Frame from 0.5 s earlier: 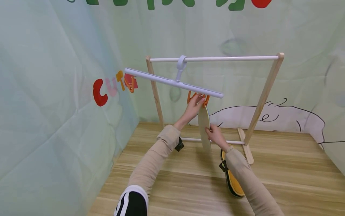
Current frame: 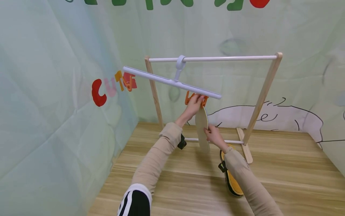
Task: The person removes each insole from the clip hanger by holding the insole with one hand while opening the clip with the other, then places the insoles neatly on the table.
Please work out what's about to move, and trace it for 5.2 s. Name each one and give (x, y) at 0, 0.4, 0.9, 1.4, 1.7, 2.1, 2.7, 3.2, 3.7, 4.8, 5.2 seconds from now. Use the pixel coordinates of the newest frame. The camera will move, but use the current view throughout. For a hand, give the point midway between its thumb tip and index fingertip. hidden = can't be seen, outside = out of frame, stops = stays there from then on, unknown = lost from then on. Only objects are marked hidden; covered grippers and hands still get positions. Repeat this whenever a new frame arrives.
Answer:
beige insole: (202, 129) (202, 130) (201, 131) (201, 135) (201, 137) (203, 138) (206, 137) (208, 136) (211, 135) (222, 138) (228, 138)
lavender clip hanger: (175, 83) (175, 84) (176, 84) (177, 84) (176, 84) (176, 84) (176, 84) (177, 84) (181, 85) stops
orange clip: (204, 101) (204, 102) (204, 102) (204, 103) (204, 103) (204, 103) (205, 103) (207, 102) (214, 97) (209, 86) (209, 86)
left hand: (199, 95) (199, 96) (199, 96) (200, 96) (199, 96) (198, 97) (199, 97) (200, 96) (201, 98) (195, 112) (194, 122)
right hand: (197, 127) (197, 128) (197, 129) (195, 133) (196, 133) (198, 133) (201, 133) (203, 133) (206, 132) (218, 133) (226, 134)

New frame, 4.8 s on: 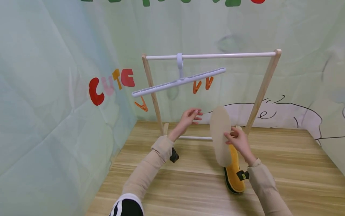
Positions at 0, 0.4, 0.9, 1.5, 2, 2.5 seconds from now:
beige insole: (221, 136) (226, 136) (230, 141) (230, 152) (232, 160) (233, 165)
left hand: (194, 110) (193, 120) (192, 128) (193, 134) (195, 139) (195, 142)
right hand: (217, 131) (224, 132) (230, 135) (228, 142) (228, 149) (229, 153)

